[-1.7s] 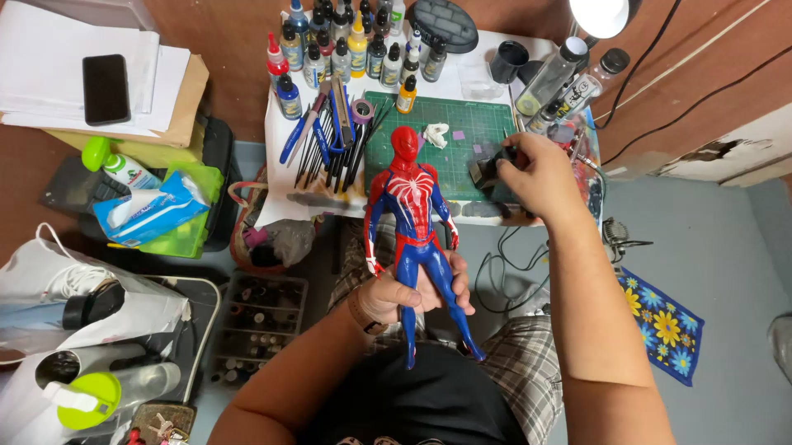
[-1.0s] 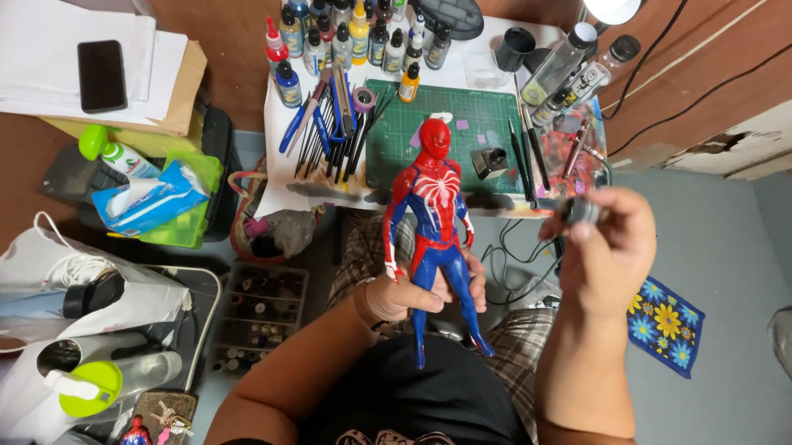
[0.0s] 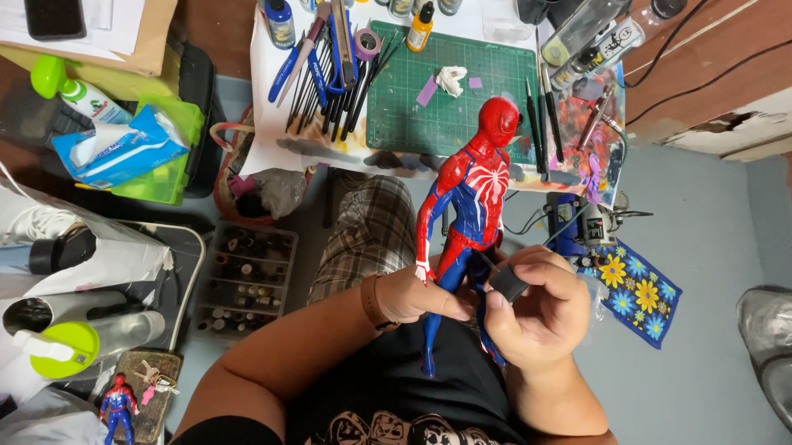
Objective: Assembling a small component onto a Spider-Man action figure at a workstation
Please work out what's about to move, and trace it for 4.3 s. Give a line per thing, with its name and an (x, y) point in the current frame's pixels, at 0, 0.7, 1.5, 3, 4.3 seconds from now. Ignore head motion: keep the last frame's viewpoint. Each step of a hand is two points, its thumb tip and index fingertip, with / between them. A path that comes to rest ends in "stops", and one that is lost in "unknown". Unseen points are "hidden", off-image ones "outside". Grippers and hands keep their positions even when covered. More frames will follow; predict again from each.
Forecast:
black bottle cap with applicator brush: (506, 283) (504, 284) (504, 284) (509, 288) (504, 303)
right hand: (494, 292)/(524, 276) (491, 289)/(522, 274) (491, 290)/(522, 275) (498, 297)/(527, 281) (489, 311)/(523, 294)

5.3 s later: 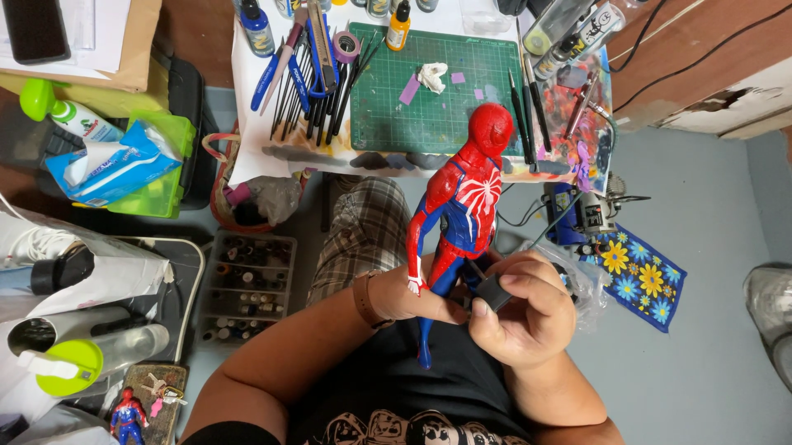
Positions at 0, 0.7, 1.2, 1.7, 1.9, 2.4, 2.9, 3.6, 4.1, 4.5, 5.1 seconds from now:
left hand: (467, 310)/(488, 283) (465, 317)/(492, 286) (465, 326)/(504, 267) (468, 321)/(507, 259) (469, 314)/(505, 254) (386, 281)/(414, 243) (381, 289)/(409, 251) (378, 292)/(404, 255) stops

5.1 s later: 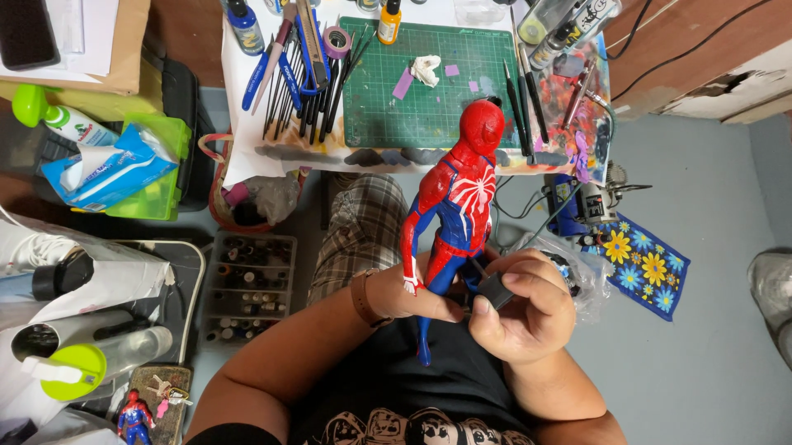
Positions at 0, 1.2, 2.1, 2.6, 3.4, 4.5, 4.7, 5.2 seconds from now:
large Spider-Man action figure: (455, 239) (458, 240) (461, 240) (459, 242) (455, 242) (441, 231) (436, 227) (437, 222)
black bottle cap with applicator brush: (494, 290) (496, 298) (497, 296) (496, 297) (602, 279) (510, 96) (504, 99) (536, 88)
left hand: (377, 291)/(401, 254) (380, 288)/(400, 253) (375, 286)/(392, 251) (474, 300)/(494, 250) (458, 311)/(487, 270) (449, 290)/(460, 277) (443, 285)/(452, 267) (447, 276)/(453, 256)
right hand: (472, 299)/(505, 282) (476, 308)/(504, 293) (473, 304)/(504, 288) (476, 306)/(506, 290) (597, 285)/(619, 275) (511, 105)/(510, 81) (503, 111)/(499, 88) (534, 96)/(539, 75)

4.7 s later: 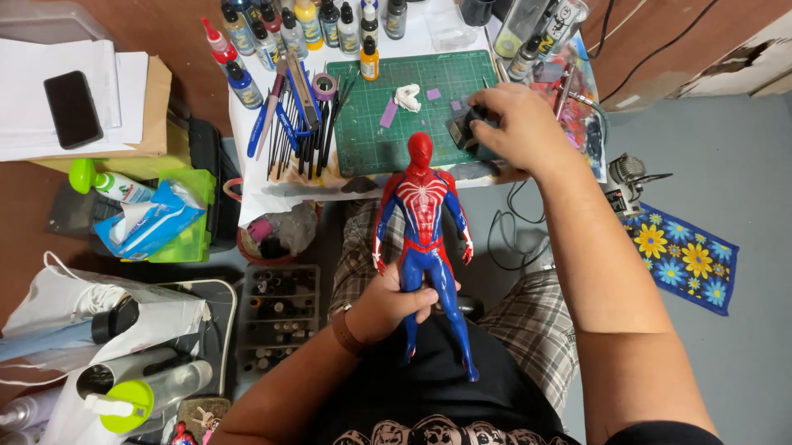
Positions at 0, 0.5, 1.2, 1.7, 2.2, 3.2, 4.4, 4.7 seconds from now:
large Spider-Man action figure: (423, 241) (421, 236) (435, 227) (430, 231) stops
black bottle cap with applicator brush: (476, 114) (502, 100) (484, 301) (463, 288) stops
left hand: (436, 295)/(443, 277) (436, 286)/(441, 266) (461, 275)/(451, 246) (465, 275)/(454, 242) (466, 267)/(456, 237) (463, 265)/(454, 236) (470, 273)/(460, 243) (472, 270)/(459, 239)
right hand: (477, 125)/(471, 104) (501, 108)/(503, 88) (470, 315)/(504, 290) (442, 298)/(477, 283) stops

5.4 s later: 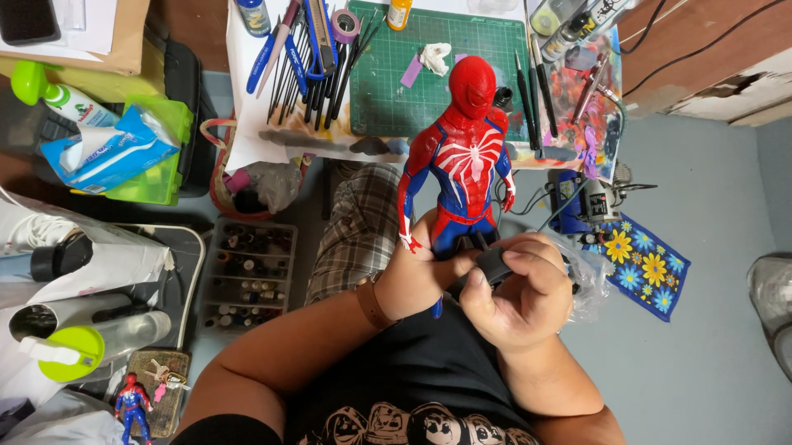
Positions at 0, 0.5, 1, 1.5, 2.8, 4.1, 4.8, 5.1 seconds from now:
black bottle cap with applicator brush: (493, 266) (492, 265) (492, 266) (492, 266) (516, 264) (498, 271) stops
left hand: (486, 247)/(479, 212) (489, 247)/(481, 211) (486, 250)/(479, 218) (489, 250)/(481, 218) (484, 253)/(485, 224) (478, 264)/(480, 220) stops
right hand: (470, 271)/(505, 261) (470, 268)/(506, 257) (469, 272)/(504, 261) (471, 271)/(506, 261) (496, 273)/(529, 256) (479, 279)/(512, 266) (477, 273)/(512, 261) (474, 273)/(511, 260)

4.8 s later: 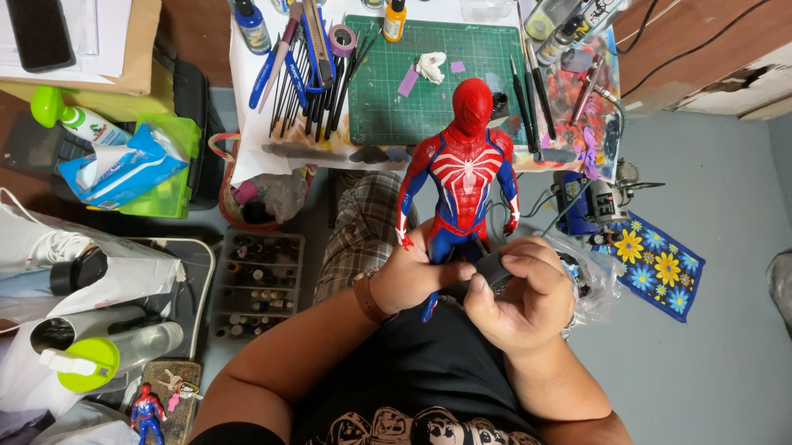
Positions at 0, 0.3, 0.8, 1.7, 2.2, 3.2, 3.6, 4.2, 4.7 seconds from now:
large Spider-Man action figure: (460, 215) (460, 215) (461, 216) (460, 216) (461, 215) (460, 216) (459, 215) (420, 190) (422, 191)
black bottle cap with applicator brush: (493, 271) (492, 271) (491, 271) (492, 273) (493, 271) (492, 271) (499, 270) (521, 92) (511, 91)
left hand: (477, 268)/(478, 226) (476, 268)/(477, 226) (476, 269)/(477, 227) (476, 268)/(476, 225) (478, 269)/(478, 227) (477, 268)/(478, 228) (478, 267)/(478, 227) (442, 235)/(435, 210) (444, 238)/(438, 210)
right hand: (473, 276)/(508, 263) (471, 276)/(507, 262) (472, 276)/(505, 263) (471, 279)/(506, 266) (472, 276)/(506, 265) (471, 276)/(504, 263) (481, 273)/(517, 258) (516, 103)/(526, 83) (503, 103)/(509, 82)

